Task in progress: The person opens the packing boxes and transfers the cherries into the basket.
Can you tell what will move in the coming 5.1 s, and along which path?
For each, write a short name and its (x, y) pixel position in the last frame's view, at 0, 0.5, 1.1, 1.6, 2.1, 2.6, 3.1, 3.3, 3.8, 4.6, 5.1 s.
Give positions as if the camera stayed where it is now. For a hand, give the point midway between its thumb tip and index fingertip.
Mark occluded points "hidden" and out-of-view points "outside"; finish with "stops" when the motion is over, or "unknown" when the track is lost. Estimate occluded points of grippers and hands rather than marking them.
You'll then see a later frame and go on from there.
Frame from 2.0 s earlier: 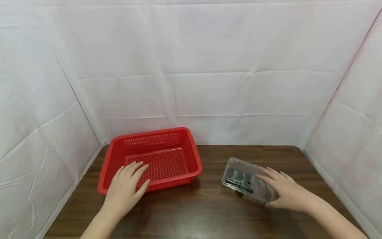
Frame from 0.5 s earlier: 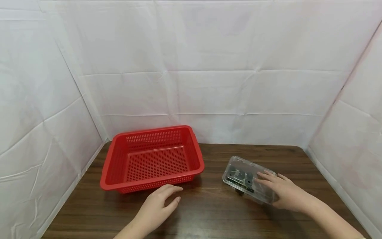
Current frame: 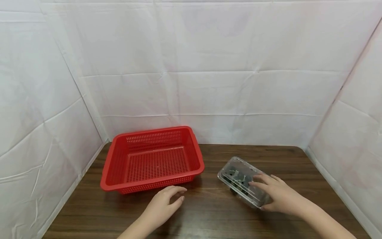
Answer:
clear plastic clamshell box: (245, 183) (241, 183) (237, 184) (234, 184) (230, 184) (228, 184) (226, 185) (225, 185) (223, 185) (224, 188) (225, 189)
bunch of dark cherries: (239, 181) (236, 181) (233, 182) (231, 182) (228, 182) (225, 182) (224, 181) (223, 181) (223, 182) (225, 185) (226, 185)
left hand: (189, 191) (195, 192) (200, 196) (203, 199) (206, 199) (209, 198) (209, 197) (207, 196) (204, 195) (202, 192) (201, 191)
right hand: (254, 193) (247, 193) (242, 195) (240, 197) (237, 199) (235, 201) (231, 202) (231, 203) (231, 204) (230, 206) (230, 208)

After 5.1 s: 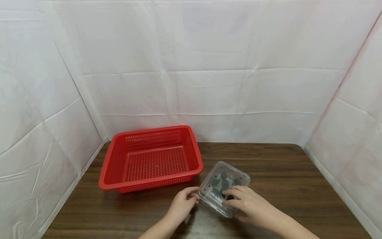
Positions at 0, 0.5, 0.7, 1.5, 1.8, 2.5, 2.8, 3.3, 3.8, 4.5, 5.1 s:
clear plastic clamshell box: (224, 188) (227, 188) (227, 188) (230, 188) (232, 188) (233, 186) (233, 185) (235, 182) stops
bunch of dark cherries: (224, 185) (227, 186) (228, 186) (230, 186) (231, 185) (232, 183) (233, 182) (236, 180) (237, 179) stops
left hand: (200, 190) (201, 189) (202, 188) (205, 188) (207, 188) (210, 189) (212, 189) (213, 189) (214, 188) (219, 193) (220, 194)
right hand: (229, 207) (228, 207) (228, 205) (225, 204) (224, 202) (223, 199) (221, 196) (221, 191) (221, 188) stops

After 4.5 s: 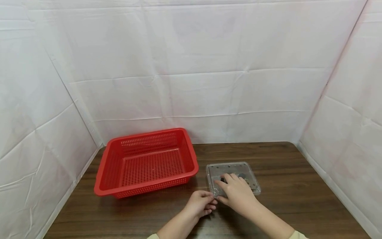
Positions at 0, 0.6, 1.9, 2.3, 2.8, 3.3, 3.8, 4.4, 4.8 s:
left hand: (216, 193) (216, 194) (215, 193) (217, 188) (216, 184) (218, 181) (218, 182) (220, 183) (215, 183)

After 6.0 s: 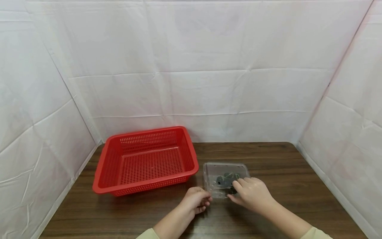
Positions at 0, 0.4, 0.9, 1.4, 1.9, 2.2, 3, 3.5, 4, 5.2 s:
left hand: (212, 192) (212, 193) (211, 194) (210, 197) (210, 195) (208, 191) (207, 186) stops
right hand: (232, 187) (232, 183) (238, 183) (241, 185) (243, 186) (243, 188) (250, 195) (251, 195) (249, 195) (255, 186)

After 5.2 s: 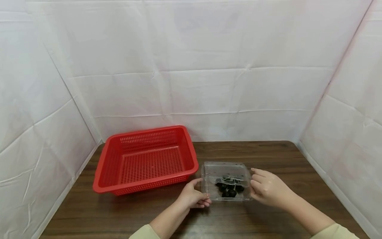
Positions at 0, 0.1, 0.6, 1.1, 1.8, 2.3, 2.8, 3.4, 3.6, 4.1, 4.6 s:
right hand: (254, 186) (254, 184) (252, 178) (252, 173) (248, 161) (244, 158) stops

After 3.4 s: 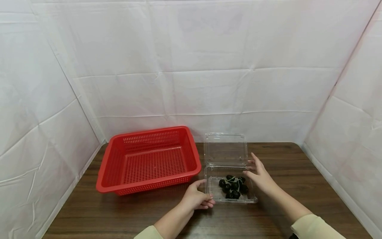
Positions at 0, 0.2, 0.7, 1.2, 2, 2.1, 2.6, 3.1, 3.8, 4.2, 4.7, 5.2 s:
left hand: (211, 186) (211, 186) (212, 185) (213, 184) (211, 184) (209, 183) (203, 184) (202, 186) (170, 169) (153, 168) (124, 161) (115, 160)
right hand: (248, 160) (247, 160) (246, 161) (247, 162) (242, 166) (240, 168) (236, 175) (237, 177) (236, 177) (235, 177) (236, 178) (236, 173)

